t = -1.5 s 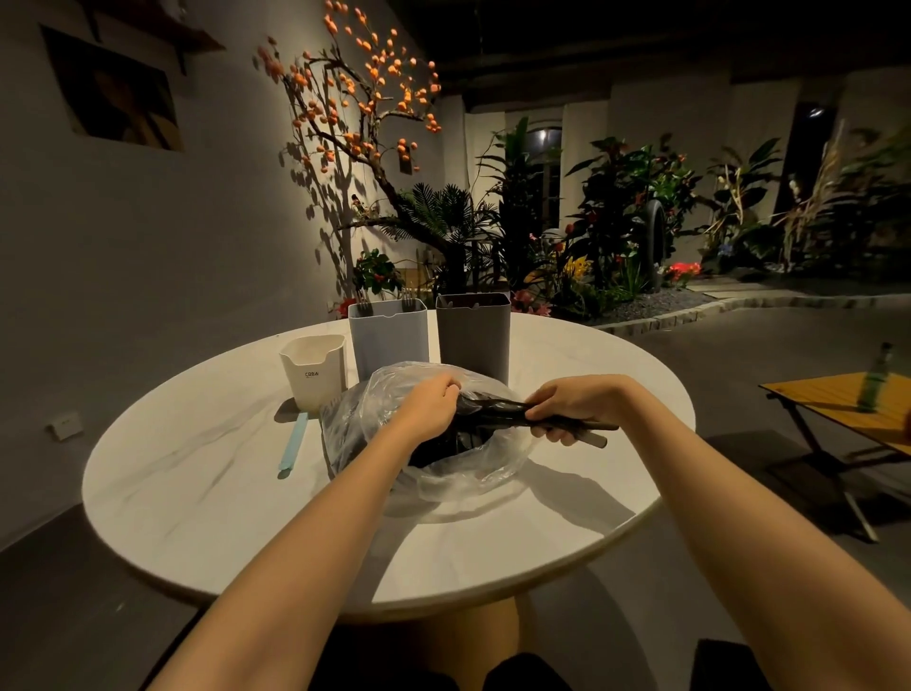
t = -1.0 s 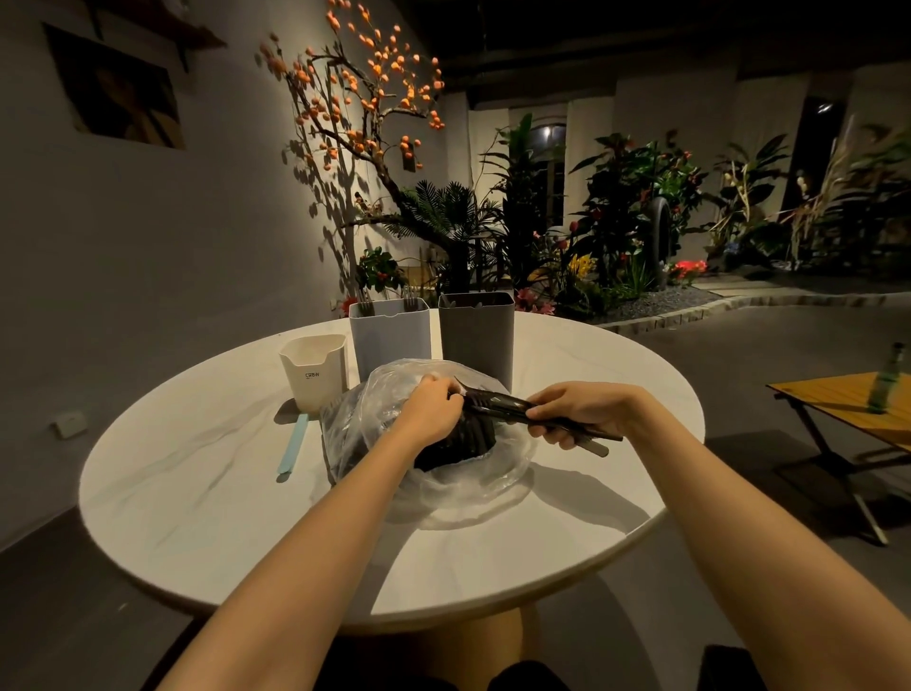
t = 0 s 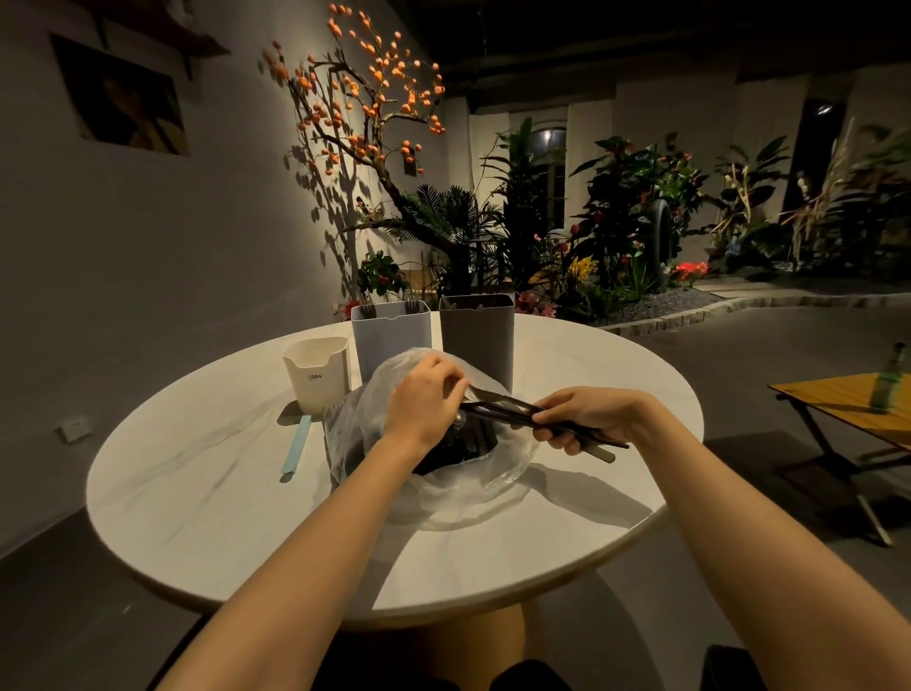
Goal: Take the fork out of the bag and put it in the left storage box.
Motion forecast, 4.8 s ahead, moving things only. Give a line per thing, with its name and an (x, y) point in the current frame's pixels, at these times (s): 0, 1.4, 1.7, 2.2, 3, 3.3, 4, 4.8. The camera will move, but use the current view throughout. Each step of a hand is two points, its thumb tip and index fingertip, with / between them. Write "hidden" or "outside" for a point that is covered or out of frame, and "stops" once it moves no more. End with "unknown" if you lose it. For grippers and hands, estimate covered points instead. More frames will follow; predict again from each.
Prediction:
bunch of black plastic forks: (535, 417) (485, 363) (475, 352) (459, 357) (453, 363) (457, 360) (458, 361) (485, 328)
left hand: (466, 376)/(464, 375) (424, 352)/(427, 375) (453, 330)/(458, 347) (448, 336)/(468, 357) (439, 344)/(461, 359) (434, 344)/(459, 363) (415, 336)/(424, 353) (406, 330)/(421, 322)
right hand: (534, 419)/(516, 431) (486, 368)/(476, 371) (474, 353)/(458, 359) (457, 356)/(450, 366) (450, 362)/(441, 378) (452, 359)/(447, 375) (455, 363)/(452, 383) (476, 339)/(478, 357)

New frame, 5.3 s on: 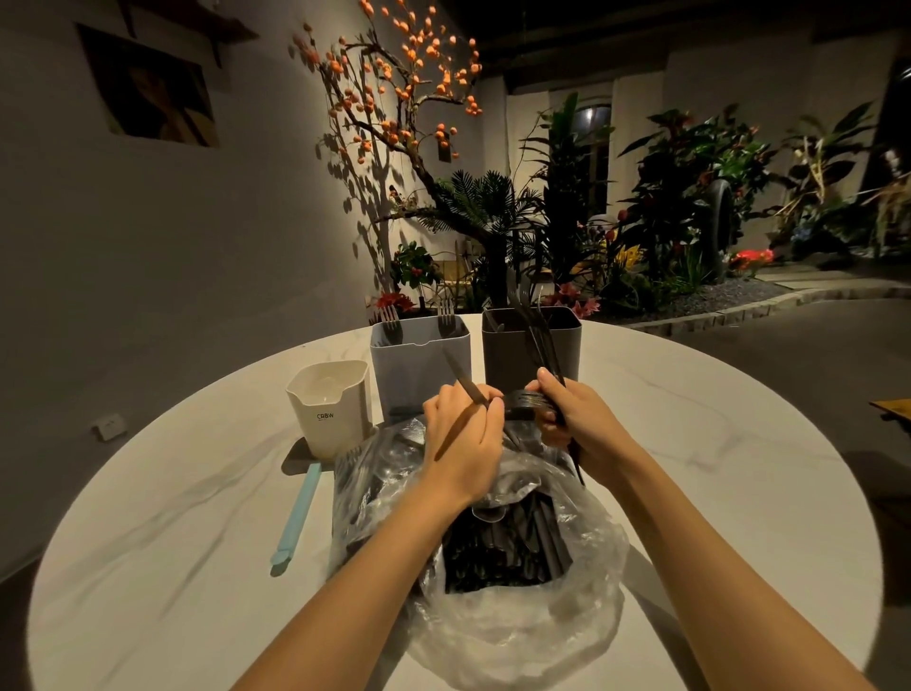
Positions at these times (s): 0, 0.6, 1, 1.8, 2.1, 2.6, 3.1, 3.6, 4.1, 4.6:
bunch of black plastic forks: (548, 370) (525, 381) (494, 368) (461, 384) (460, 391) (464, 396) (467, 408) (456, 402) (464, 383) (459, 389)
left hand: (493, 394)/(504, 403) (468, 370)/(474, 368) (442, 367)/(465, 377) (463, 368)/(483, 377) (458, 374)/(464, 375) (459, 378)/(477, 370) (461, 385)/(481, 378) (458, 381)/(471, 382) (463, 389)/(487, 380) (459, 377)/(480, 374)
right hand: (534, 369)/(519, 400) (518, 386)/(498, 398) (500, 401)/(496, 409) (466, 409)/(476, 404) (489, 398)/(477, 414) (492, 404)/(480, 430) (493, 417)/(465, 410) (470, 429)/(461, 413) (473, 407)/(464, 421) (473, 402)/(463, 424)

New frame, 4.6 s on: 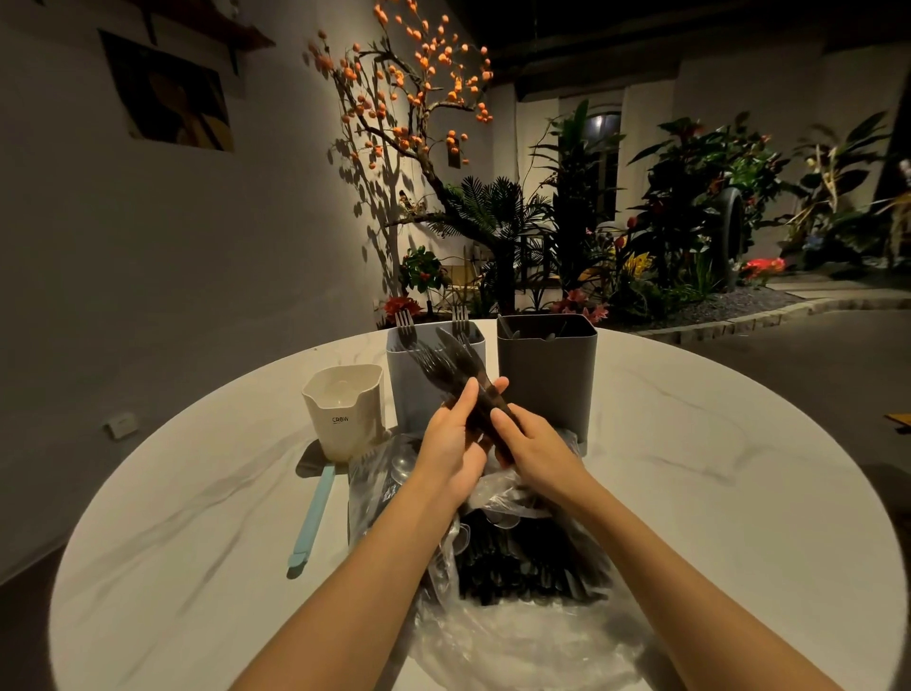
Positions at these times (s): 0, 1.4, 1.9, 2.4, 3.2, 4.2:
bunch of black plastic forks: (474, 395) (554, 358) (614, 376) (599, 418) (498, 327) (410, 281)
black plastic knife: (481, 382) (600, 361) (641, 373) (635, 397) (578, 265) (503, 277)
left hand: (474, 383)/(495, 380) (560, 332)/(571, 331) (633, 357)/(644, 342) (614, 391)/(619, 403) (495, 290)/(529, 337) (396, 239)/(419, 268)
right hand: (488, 408)/(478, 430) (602, 345)/(587, 351) (638, 376)/(624, 387) (631, 395)/(617, 404) (571, 272)/(566, 271) (498, 274)/(485, 293)

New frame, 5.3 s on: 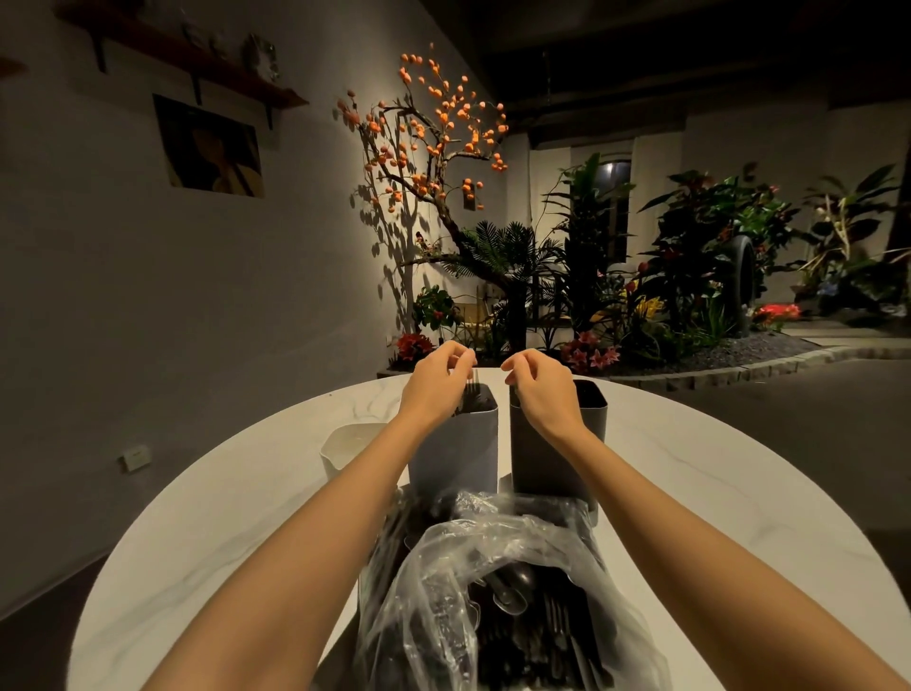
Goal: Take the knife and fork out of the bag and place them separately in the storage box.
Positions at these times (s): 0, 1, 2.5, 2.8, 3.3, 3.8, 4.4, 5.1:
clear plastic bag of cutlery: (505, 606) (505, 606) (502, 614) (503, 618) (508, 623) stops
bunch of black plastic knives and forks: hidden hidden hidden hidden hidden (573, 572) (581, 577) (631, 584)
left hand: (471, 350)/(474, 362) (500, 456)/(507, 493) (526, 520)/(538, 511) (522, 516)/(537, 516) (526, 516)/(542, 527) (520, 517)/(539, 530) (530, 522)/(546, 530) (555, 524)/(555, 512)
right hand: (517, 353)/(502, 367) (526, 461)/(511, 482) (571, 553)/(579, 554) (546, 581)/(570, 567) (559, 572)/(567, 553) (536, 545)/(559, 546) (573, 570)/(577, 575) (623, 599)/(618, 601)

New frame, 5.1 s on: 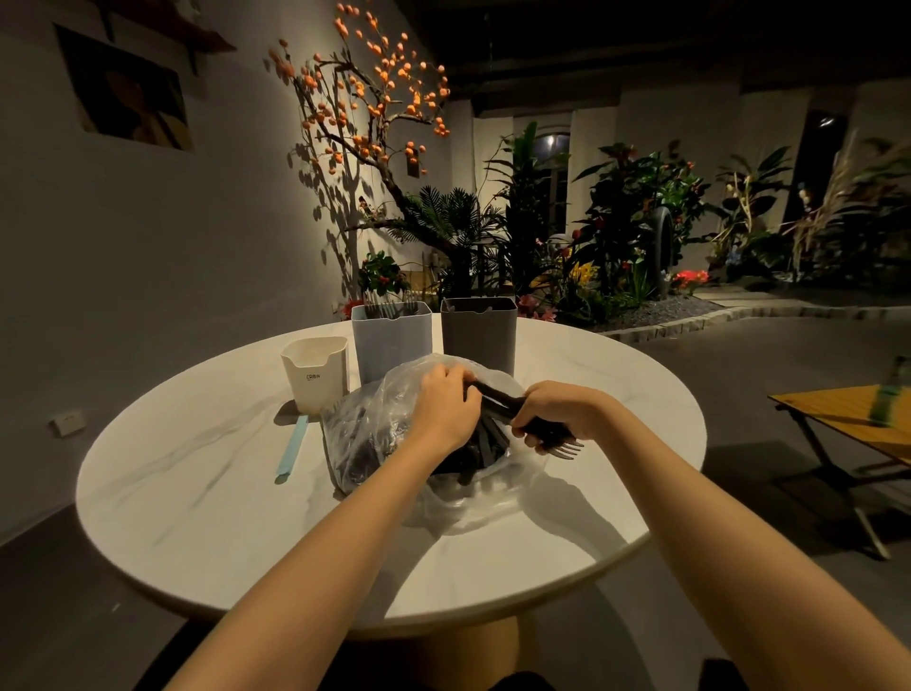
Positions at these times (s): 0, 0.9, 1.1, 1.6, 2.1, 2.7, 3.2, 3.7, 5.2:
clear plastic bag of cutlery: (434, 445) (432, 437) (429, 432) (430, 425) (433, 438) stops
bunch of black plastic knives and forks: (521, 415) (499, 395) (498, 401) (499, 381) (501, 363) (495, 344) (484, 360) (487, 367) (501, 368)
left hand: (470, 381)/(471, 377) (417, 339)/(433, 332) (408, 342)/(417, 325) (403, 336)/(414, 311) (445, 357)/(449, 353) (484, 340)/(485, 358) (477, 359)/(487, 377) (473, 363)/(484, 379) (456, 353)/(450, 341)
right hand: (515, 425)/(512, 427) (517, 423)/(505, 416) (519, 422)/(508, 421) (515, 407)/(509, 405) (503, 395)/(503, 390) (496, 372)/(490, 367) (482, 379)/(472, 378) (483, 376)/(471, 390) (492, 381)/(491, 385)

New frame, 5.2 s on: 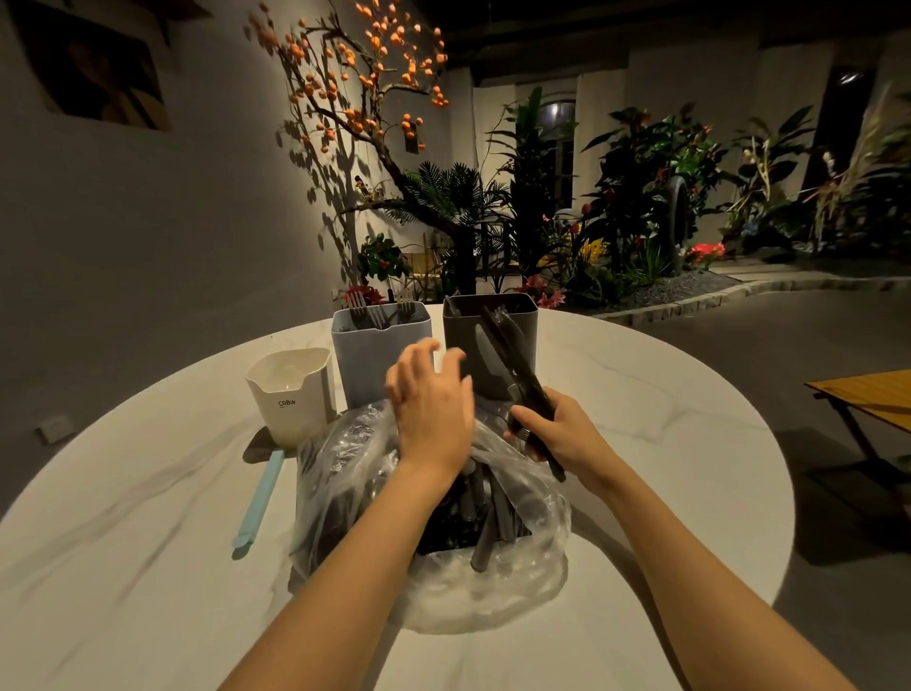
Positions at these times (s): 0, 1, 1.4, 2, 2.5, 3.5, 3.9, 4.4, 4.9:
bunch of black plastic knives and forks: (522, 390) (508, 381) (509, 398) (530, 395) (545, 390) (514, 390) (510, 391) (497, 390) (490, 392)
small bunch of black plastic forks: hidden (440, 360) (487, 383) (493, 391) (484, 368) (446, 351) (455, 355) (446, 350) (459, 361)
left hand: (465, 373)/(457, 357) (458, 351)/(460, 367) (501, 390)/(500, 373) (509, 412)/(508, 395) (471, 392)/(475, 380) (451, 346)/(477, 345) (477, 353)/(488, 353) (461, 346)/(474, 349) (493, 369)/(484, 358)
right hand: (511, 407)/(510, 411) (502, 398)/(492, 428) (493, 420)/(497, 439) (510, 404)/(512, 422) (533, 386)/(512, 399) (511, 392)/(498, 423) (507, 393)/(490, 425) (478, 405)/(468, 434) (487, 386)/(455, 421)

